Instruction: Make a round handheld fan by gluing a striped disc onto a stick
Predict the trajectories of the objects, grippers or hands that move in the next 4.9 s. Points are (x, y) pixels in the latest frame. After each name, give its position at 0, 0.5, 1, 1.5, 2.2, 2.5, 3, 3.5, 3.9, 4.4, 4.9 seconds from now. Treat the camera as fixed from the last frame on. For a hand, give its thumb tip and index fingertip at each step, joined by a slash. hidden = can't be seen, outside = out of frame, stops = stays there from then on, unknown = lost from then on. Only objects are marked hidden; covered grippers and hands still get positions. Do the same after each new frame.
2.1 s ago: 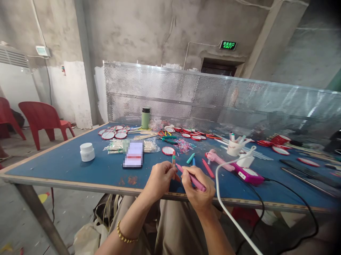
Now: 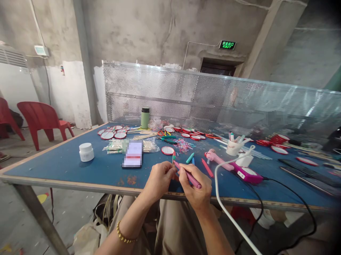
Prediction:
wooden stick with colored stripes: (174, 161) (174, 162) (173, 161) (173, 161) (169, 159) (166, 163) (169, 161) (168, 161) (168, 161) (168, 162) (170, 164)
pink marker: (189, 176) (191, 176) (191, 177) (191, 178) (198, 175) (195, 171) (194, 169) (190, 171) stops
left hand: (176, 168)/(174, 178) (176, 168)/(175, 179) (176, 167)/(175, 178) (176, 167)/(174, 177) (176, 164)/(174, 169) (176, 171)/(174, 172) (176, 169)/(174, 175) (174, 169)/(173, 173) (175, 169)/(173, 174) (175, 169)/(174, 175) (177, 169)/(175, 178)
right hand: (183, 170)/(179, 168) (184, 170)/(181, 168) (184, 171)/(181, 170) (185, 171)/(182, 170) (191, 168)/(186, 167) (189, 164)/(186, 164) (188, 163)/(184, 165) (184, 166)/(180, 167) stops

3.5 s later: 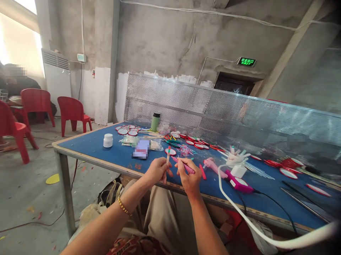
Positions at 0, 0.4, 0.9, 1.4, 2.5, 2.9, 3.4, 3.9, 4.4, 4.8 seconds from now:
pink marker: (184, 166) (183, 165) (184, 165) (183, 165) (183, 165) (183, 166) (184, 167) (185, 166) (201, 158) (211, 166)
right hand: (180, 161)/(177, 162) (179, 162)/(175, 162) (180, 161)/(176, 162) (179, 161)/(175, 161) (179, 161)/(175, 162) (179, 161)/(176, 162) (179, 162)/(176, 163) (180, 161)/(176, 161) (196, 155)/(192, 152) (204, 164)/(204, 159)

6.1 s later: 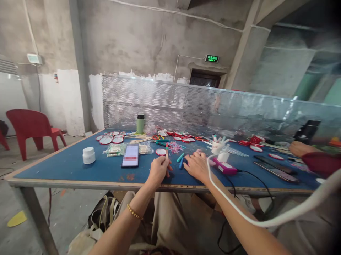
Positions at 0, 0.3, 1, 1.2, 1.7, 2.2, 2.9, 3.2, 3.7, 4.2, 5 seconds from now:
wooden stick with colored stripes: (167, 154) (167, 155) (173, 155) (178, 156) (171, 156) (166, 157) stops
blue marker: (181, 163) (181, 163) (181, 163) (181, 163) (183, 167) (196, 156) (179, 162) (180, 164) (178, 165) stops
left hand: (169, 160)/(171, 164) (170, 161)/(171, 165) (179, 161)/(177, 163) (184, 162)/(182, 164) (178, 162)/(177, 165) (172, 163)/(170, 162) (170, 159)/(168, 163) (170, 159)/(169, 163) (170, 160)/(168, 165) stops
right hand: (184, 162)/(185, 161) (201, 152)/(199, 153) (190, 160)/(190, 165) (185, 161)/(183, 165) (183, 163)/(184, 165) (189, 155)/(186, 152) (174, 157)/(172, 157) (172, 158)/(170, 160) (172, 160)/(169, 162) stops

